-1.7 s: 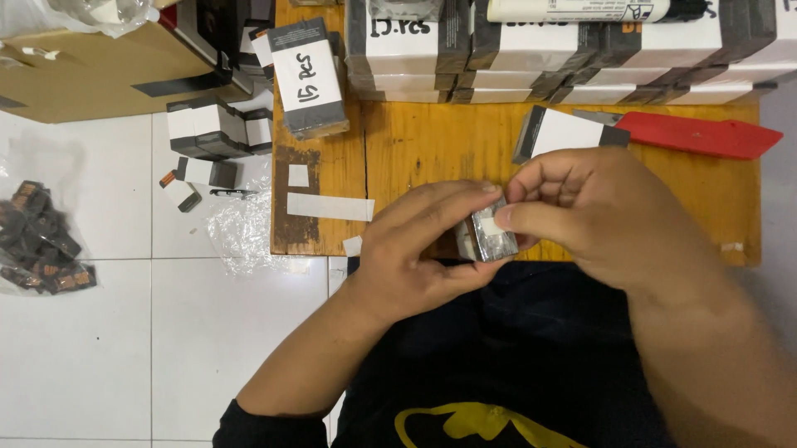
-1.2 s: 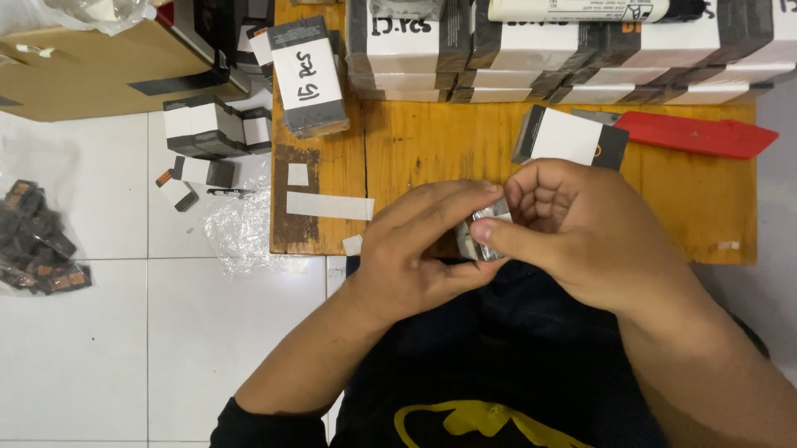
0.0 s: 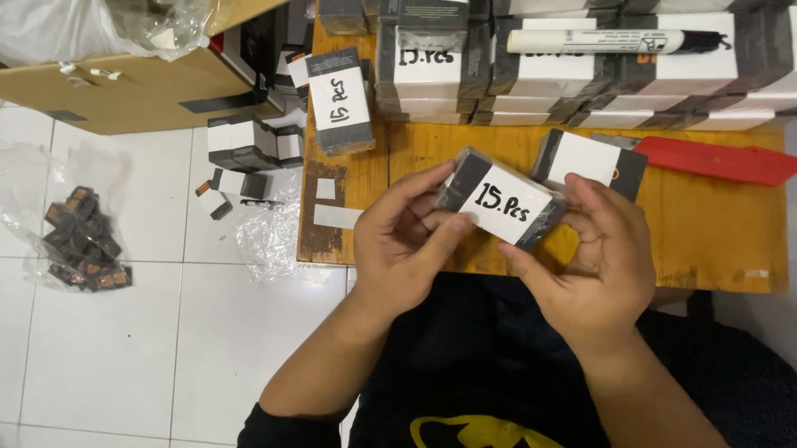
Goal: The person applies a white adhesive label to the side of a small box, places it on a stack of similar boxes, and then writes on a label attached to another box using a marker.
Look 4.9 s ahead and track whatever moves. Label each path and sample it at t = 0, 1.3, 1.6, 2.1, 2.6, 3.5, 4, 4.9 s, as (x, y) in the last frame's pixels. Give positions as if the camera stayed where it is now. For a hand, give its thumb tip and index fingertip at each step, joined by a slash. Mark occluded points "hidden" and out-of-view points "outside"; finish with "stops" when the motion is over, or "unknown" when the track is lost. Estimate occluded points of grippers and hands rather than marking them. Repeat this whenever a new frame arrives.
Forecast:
black and white box marked 15.Pcs: (501, 202) (515, 189) (510, 187) (511, 191) (510, 185) (333, 82) (358, 44) (364, 38)
black and white box marked 15 Pcs: (340, 101) (334, 96) (343, 84) (351, 50) (350, 53) (360, 104) stops
left hand: (468, 222)/(450, 169) (362, 144)/(325, 91) (364, 167)/(311, 72) (362, 118)/(314, 24) (348, 109)/(323, 57) (304, 141)/(250, 64) (327, 85)/(303, 24) (382, 112)/(308, 17)
right hand: (506, 242)/(582, 185) (500, 232)/(537, 195) (493, 230)/(528, 195) (492, 236)/(531, 202) (488, 230)/(527, 198) (322, 184)/(324, 100) (428, 84)/(452, 65) (425, 119)/(434, 136)

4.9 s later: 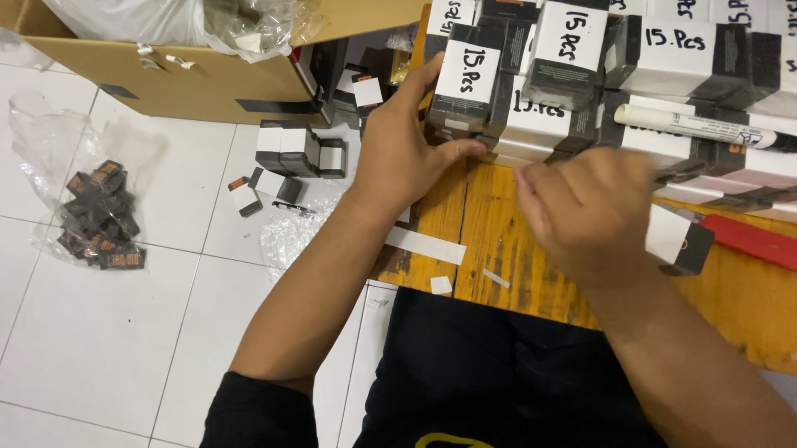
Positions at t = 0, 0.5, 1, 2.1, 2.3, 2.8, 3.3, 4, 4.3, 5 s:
black box with initially blank white label: (673, 236) (673, 236) (673, 236) (673, 236) (673, 236) (673, 236) (673, 236) (673, 236) (651, 235) (653, 239)
left hand: (488, 150)/(443, 55) (483, 163)/(439, 51) (482, 157)/(440, 58) (458, 144)/(445, 76) (459, 145)/(444, 74) (321, 148)/(316, 119) (317, 234)/(306, 226) (350, 152)/(323, 126) (317, 180)/(302, 165) (612, 296)/(614, 210)
right hand: (529, 164)/(535, 180) (509, 188)/(501, 164) (499, 200)/(493, 191) (481, 213)/(476, 199) (478, 214)/(476, 199) (485, 209)/(476, 193) (496, 214)/(492, 198) (530, 200)/(533, 178) (607, 257)/(620, 226) outside

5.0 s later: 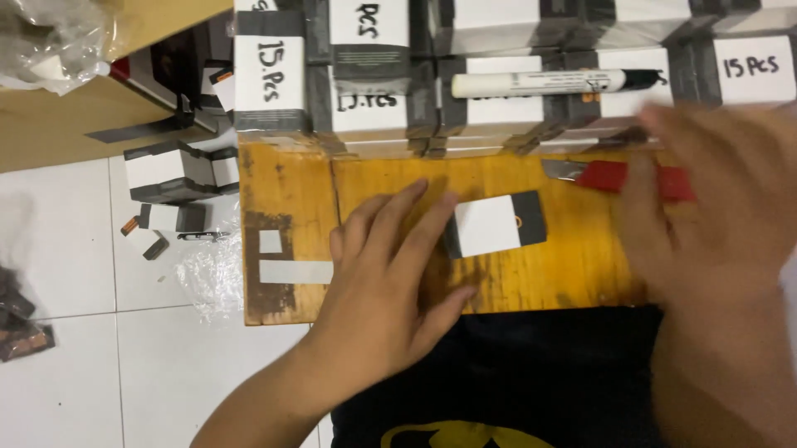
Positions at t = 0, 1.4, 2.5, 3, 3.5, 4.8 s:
black box with initially blank white label: (494, 224) (496, 216) (500, 218) (500, 205) (500, 190) (488, 209)
white Snowman marker: (554, 82) (550, 218) (723, 208) (664, 254) (637, 294) (649, 203)
black marker cap: (641, 78) hidden (619, 251) hidden hidden (445, 191)
left hand: (476, 289)/(451, 198) (500, 258)/(472, 191) (529, 273)/(473, 192) (593, 249)/(635, 176) (503, 258)/(533, 226) (454, 225)/(516, 195)
right hand: (648, 143)/(648, 108) (555, 215)/(550, 182) (680, 203)/(642, 230) (581, 239)/(589, 222) (575, 259)/(579, 298) (567, 222)/(556, 206)

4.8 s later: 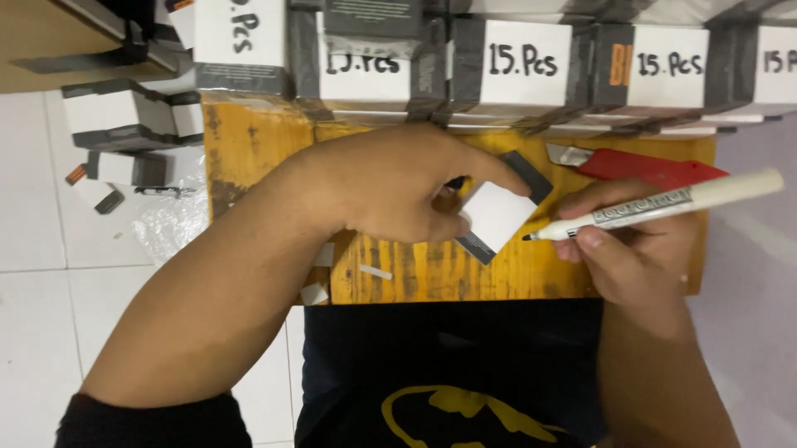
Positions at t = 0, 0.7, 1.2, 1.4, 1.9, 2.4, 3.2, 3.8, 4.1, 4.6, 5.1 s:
white Snowman marker: (658, 207) (675, 208) (689, 208) (680, 206) (684, 213) (715, 214) (631, 212) (633, 222) (651, 207) (618, 220) (620, 223)
black marker cap: (455, 183) (457, 176) (459, 173) (459, 173) (460, 176) (470, 181) stops
left hand: (462, 223)/(529, 193) (459, 238)/(544, 166) (456, 217)/(540, 175) (461, 209)/(535, 177) (453, 218)/(553, 167) (446, 255)/(527, 146) (477, 199)/(543, 173) (483, 201)/(542, 161) (475, 195)/(538, 177) (488, 207)/(542, 179) (484, 202)/(547, 177)
right hand: (580, 227)/(568, 206) (590, 210)/(598, 196) (621, 199)/(629, 188) (622, 202)/(623, 185) (635, 203)/(643, 188) (659, 203)/(666, 190) (526, 228)/(528, 211) (553, 221)/(551, 208) (597, 201)/(595, 189) (543, 224)/(536, 205) (535, 227)/(535, 213)

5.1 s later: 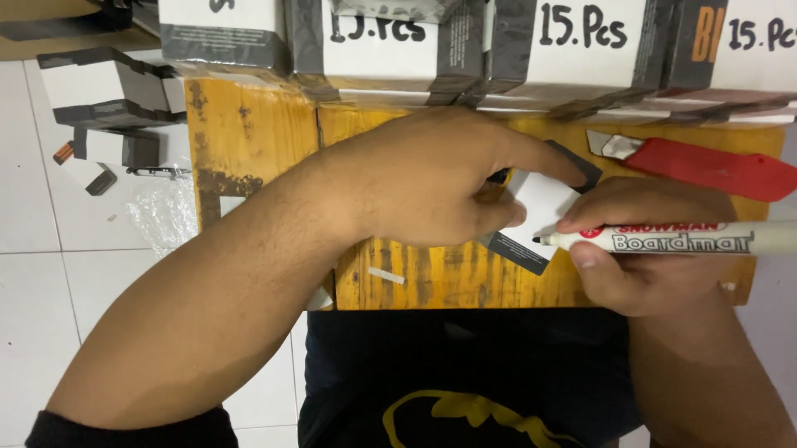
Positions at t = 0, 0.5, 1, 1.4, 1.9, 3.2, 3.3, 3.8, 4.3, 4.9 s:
black box with initially blank white label: (540, 212) (542, 209) (555, 200) (553, 201) stops
white Snowman marker: (679, 238) (688, 220) (764, 172) (749, 205) (695, 234) (681, 247) (686, 247) (673, 244) (668, 251) (668, 250)
left hand: (515, 209)/(592, 180) (520, 212)/(587, 173) (522, 208)/(594, 149) (530, 225)/(591, 168) (517, 204)/(591, 166) (522, 208)/(585, 166) stops
right hand: (572, 237)/(572, 220) (590, 237)/(579, 210) (730, 166)/(721, 157) (647, 210)/(634, 179) (574, 233)/(567, 210) (566, 238)/(561, 225) (578, 239)/(573, 227) (568, 239)/(570, 213) (562, 237)/(557, 218) (563, 230)/(561, 214)

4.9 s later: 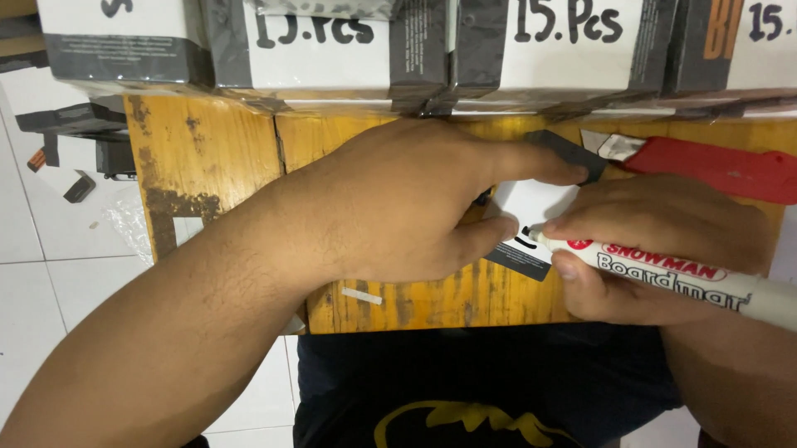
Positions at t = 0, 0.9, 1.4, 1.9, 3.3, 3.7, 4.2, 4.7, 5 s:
white Snowman marker: (673, 273) (691, 245) (747, 215) (746, 225) (709, 221) (704, 222) (694, 224) (692, 232) (687, 233)
left hand: (509, 224)/(577, 170) (507, 224)/(579, 177) (505, 223)/(586, 168) (506, 224)/(586, 169) (512, 227)/(545, 194) (512, 225)/(543, 193) stops
right hand: (553, 247)/(550, 228) (577, 236)/(569, 206) (678, 221)/(661, 195) (651, 219)/(643, 193) (580, 221)/(579, 191) (581, 220)/(582, 195) (573, 224)/(576, 192) (580, 229)/(572, 197) (570, 226)/(564, 196)

